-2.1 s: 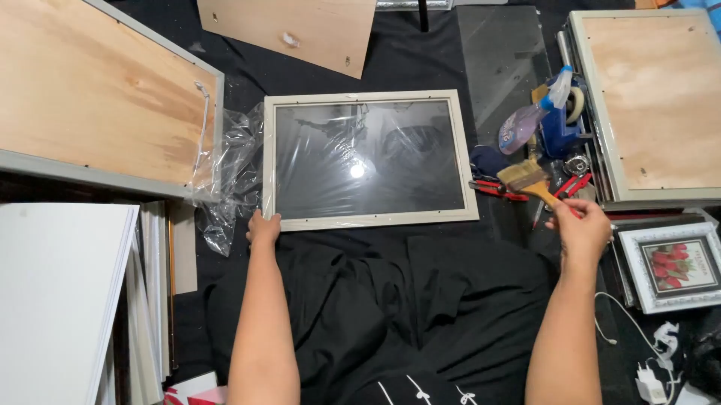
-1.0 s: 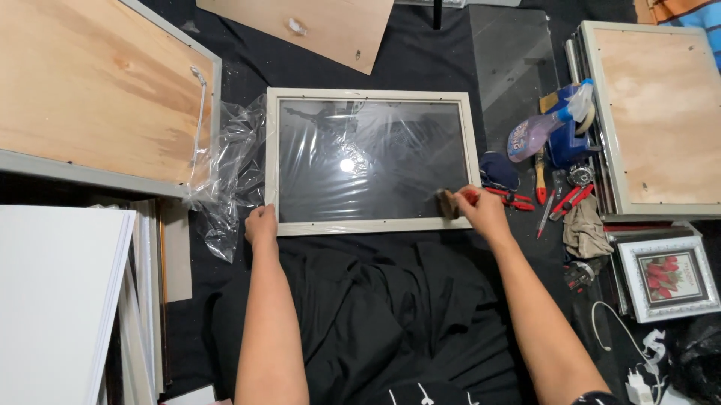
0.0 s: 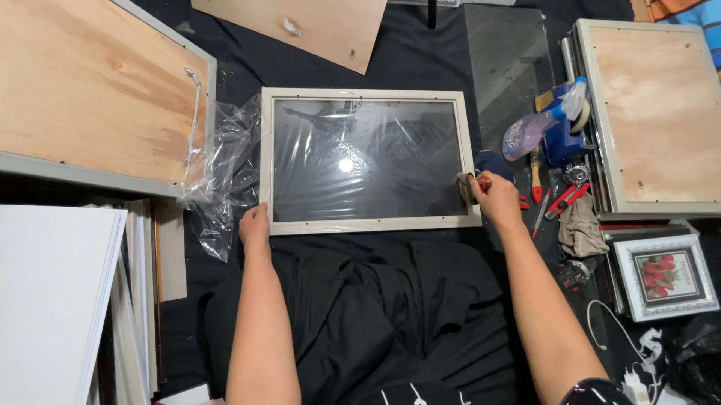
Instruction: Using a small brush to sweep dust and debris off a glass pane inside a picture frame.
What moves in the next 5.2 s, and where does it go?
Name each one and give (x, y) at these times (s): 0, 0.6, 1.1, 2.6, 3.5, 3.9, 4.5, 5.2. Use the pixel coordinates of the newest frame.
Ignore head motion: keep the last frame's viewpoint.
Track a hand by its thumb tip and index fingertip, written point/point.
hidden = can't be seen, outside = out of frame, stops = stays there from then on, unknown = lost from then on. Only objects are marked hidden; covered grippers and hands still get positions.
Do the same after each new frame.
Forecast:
wide paintbrush with red-tipped wooden handle: (471, 187) (412, 198) (363, 199) (329, 177) (409, 156) (359, 177) (419, 147) (399, 143)
left hand: (264, 202)/(260, 206) (262, 199)/(258, 205) (255, 196)/(258, 206) (243, 201)/(256, 209) (265, 192)/(253, 195) (256, 190)/(235, 193) (254, 195)/(226, 192) (254, 195)/(224, 189)
right hand: (474, 182)/(475, 182) (417, 192)/(420, 191) (360, 196)/(368, 200) (333, 176)/(332, 173) (407, 162)/(408, 156) (346, 191)/(352, 178) (402, 162)/(409, 151) (397, 151)/(399, 144)

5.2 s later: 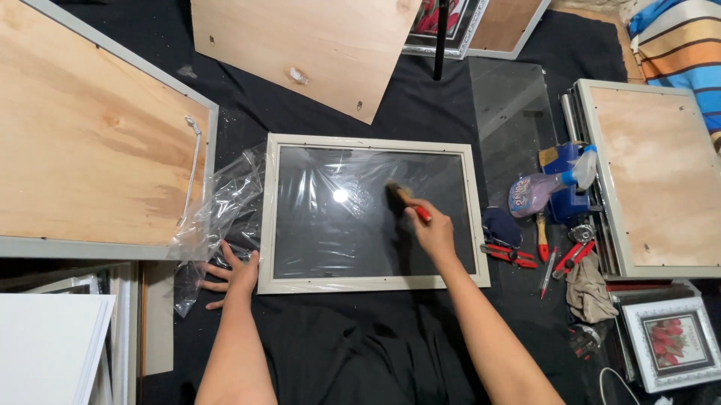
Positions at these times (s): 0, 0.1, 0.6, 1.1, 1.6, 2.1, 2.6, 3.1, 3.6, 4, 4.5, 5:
wide paintbrush with red-tipped wooden handle: (408, 202) (422, 207) (480, 214) (465, 152) (439, 158) (450, 166) (366, 160) (304, 158) (343, 153) (433, 168) (296, 162) (297, 158)
right hand: (406, 211)/(408, 204) (422, 210)/(423, 205) (472, 207)/(479, 214) (464, 137)/(470, 140) (443, 147)/(444, 151) (447, 177)/(443, 169) (360, 174)/(357, 169) (302, 175)/(296, 174) (348, 165)/(342, 156) (425, 182)/(420, 172) (295, 182)/(289, 178) (309, 170)/(299, 169)

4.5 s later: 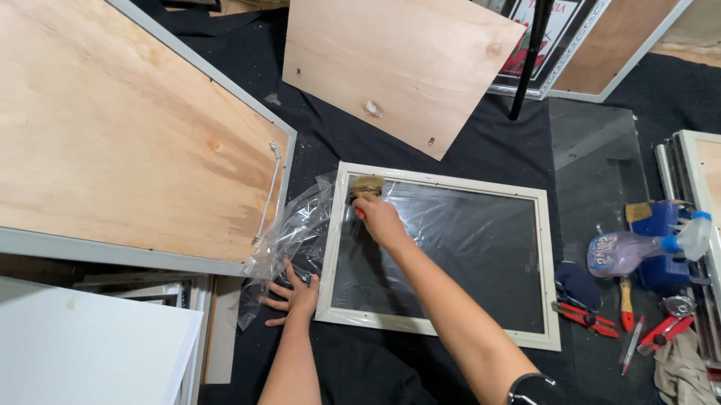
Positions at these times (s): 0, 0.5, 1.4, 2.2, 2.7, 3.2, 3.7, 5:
wide paintbrush with red-tipped wooden handle: (364, 194) (367, 192) (358, 264) (390, 210) (360, 223) (352, 295) (383, 203) (409, 192)
right hand: (360, 213)/(356, 209) (378, 204)/(369, 202) (363, 292)/(359, 287) (392, 224)/(392, 209) (368, 245)/(364, 234) (374, 313)/(361, 297) (385, 217)/(383, 206) (410, 203)/(411, 195)

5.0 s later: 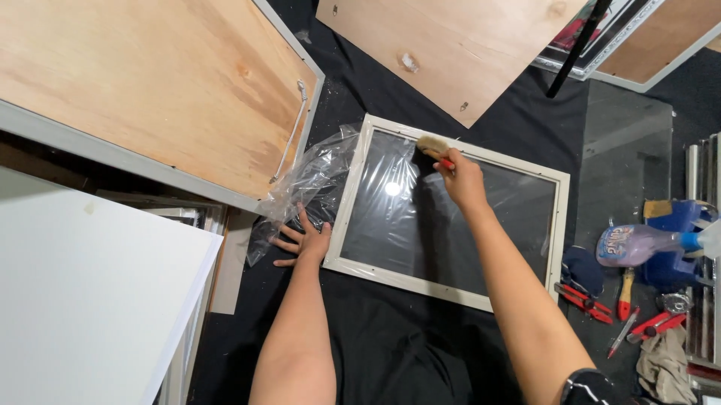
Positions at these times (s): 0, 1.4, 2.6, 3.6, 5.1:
wide paintbrush with red-tipped wooden handle: (437, 154) (458, 247) (485, 279) (509, 263) (565, 219)
right hand: (436, 166)/(439, 157) (463, 272)/(465, 258) (488, 303)/(487, 289) (517, 289)/(514, 272) (563, 236)/(565, 220)

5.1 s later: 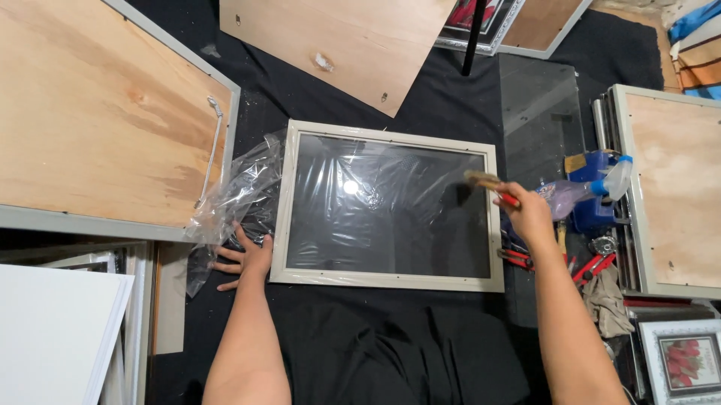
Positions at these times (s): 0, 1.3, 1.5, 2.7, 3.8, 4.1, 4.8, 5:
wide paintbrush with red-tipped wooden handle: (493, 187) (468, 259) (405, 253) (309, 254) (488, 260) (434, 254) (294, 238) (352, 192)
right hand: (495, 203)/(493, 188) (463, 260)/(470, 259) (399, 257)/(410, 259) (310, 259)/(312, 257) (477, 246)/(484, 243) (422, 241)/(430, 236) (291, 224)/(299, 223) (373, 196)/(381, 200)

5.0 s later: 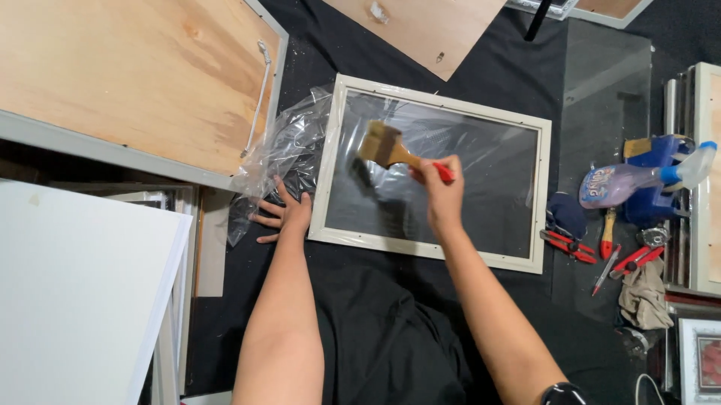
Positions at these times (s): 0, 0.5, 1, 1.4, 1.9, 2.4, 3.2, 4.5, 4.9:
wide paintbrush with red-tipped wooden handle: (401, 154) (546, 134) (544, 169) (545, 227) (552, 249) (424, 224) (552, 150) (387, 106) (368, 98)
right hand: (423, 161)/(431, 166) (543, 138)/(546, 135) (540, 170)/(543, 166) (544, 233)/(546, 227) (559, 248)/(559, 246) (421, 221)/(427, 224) (552, 153)/(562, 151) (383, 109)/(392, 109) (372, 104)/(378, 98)

